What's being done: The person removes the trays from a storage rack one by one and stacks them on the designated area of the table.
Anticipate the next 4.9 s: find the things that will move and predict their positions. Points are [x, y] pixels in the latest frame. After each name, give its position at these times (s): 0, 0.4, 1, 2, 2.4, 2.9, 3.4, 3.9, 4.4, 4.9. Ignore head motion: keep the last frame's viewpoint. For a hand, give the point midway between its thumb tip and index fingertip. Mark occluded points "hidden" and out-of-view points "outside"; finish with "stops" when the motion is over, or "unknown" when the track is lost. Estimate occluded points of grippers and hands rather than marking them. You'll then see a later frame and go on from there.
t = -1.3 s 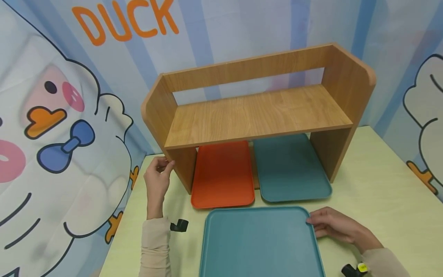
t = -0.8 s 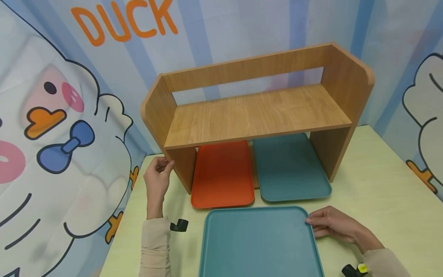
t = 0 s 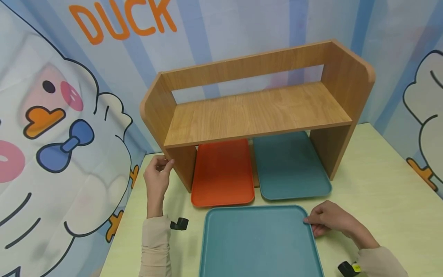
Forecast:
teal plastic tray: [289, 162] [289, 162] [289, 162] [289, 162] [289, 163] [289, 162] [289, 163] [289, 164] [286, 167] [276, 173]
right hand: [300, 217] [300, 209] [307, 194] [307, 189] [307, 189] [309, 188] [310, 189] [312, 189] [313, 189] [309, 191]

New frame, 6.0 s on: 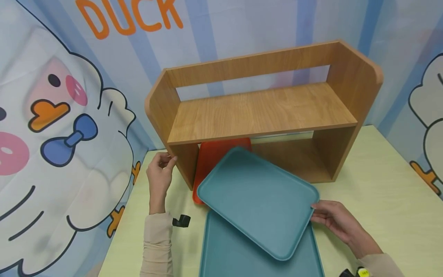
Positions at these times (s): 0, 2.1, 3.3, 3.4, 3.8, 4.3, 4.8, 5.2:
teal plastic tray: [258, 200] [261, 245] stops
right hand: [303, 201] [303, 217] [304, 219] [304, 220] [304, 220] [303, 214] [298, 191] [289, 185]

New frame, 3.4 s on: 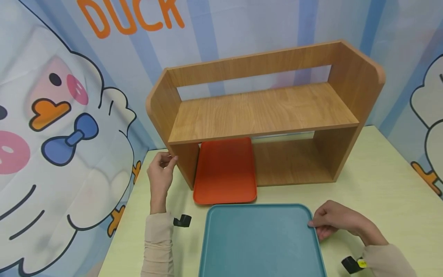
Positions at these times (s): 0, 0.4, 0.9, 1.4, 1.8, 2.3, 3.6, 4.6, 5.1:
right hand: [305, 220] [304, 220] [304, 214] [298, 192] [290, 185] [278, 183] [252, 185] [251, 185] [259, 181]

